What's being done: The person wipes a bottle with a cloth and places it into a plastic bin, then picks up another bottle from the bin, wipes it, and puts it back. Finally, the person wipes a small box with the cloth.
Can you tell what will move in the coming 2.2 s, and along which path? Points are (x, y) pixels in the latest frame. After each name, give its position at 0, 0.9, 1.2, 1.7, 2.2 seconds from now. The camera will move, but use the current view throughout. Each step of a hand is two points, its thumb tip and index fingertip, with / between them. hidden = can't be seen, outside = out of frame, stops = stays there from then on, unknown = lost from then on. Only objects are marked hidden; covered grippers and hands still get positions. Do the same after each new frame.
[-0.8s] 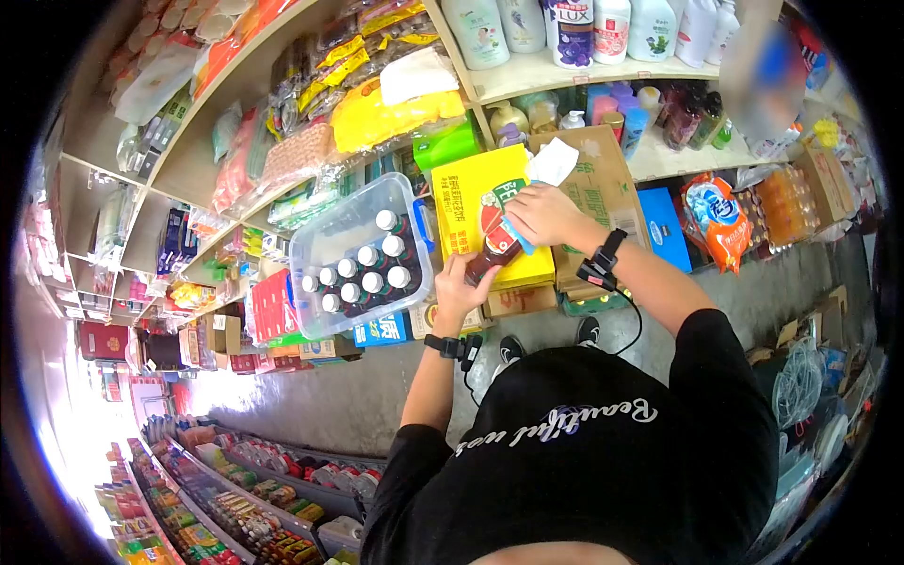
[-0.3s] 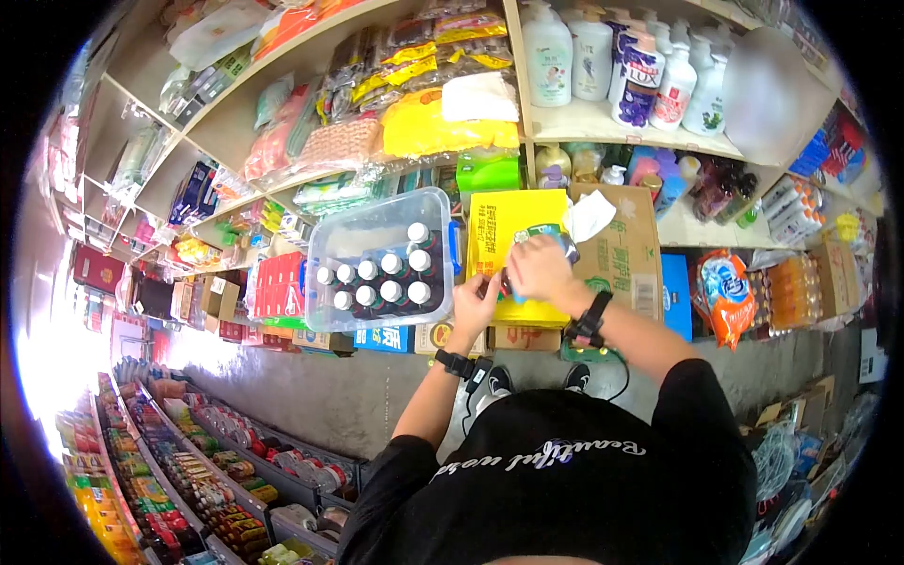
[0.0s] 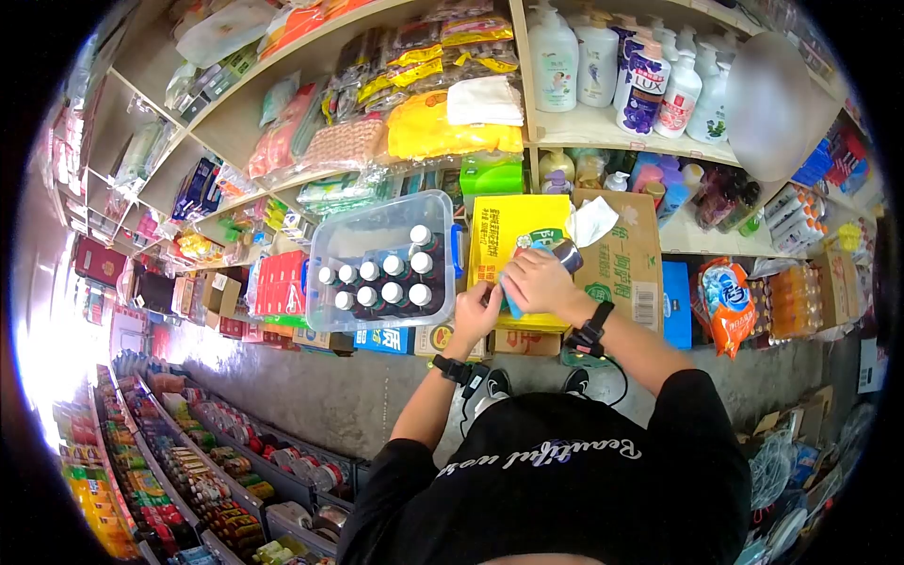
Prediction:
blue cloth: (513, 302) (547, 256) (544, 261) (544, 264) (537, 268)
right hand: (506, 279)/(514, 274) (556, 226)/(557, 237) (552, 225)/(560, 237) (548, 225)/(560, 243) (538, 235)/(554, 245)

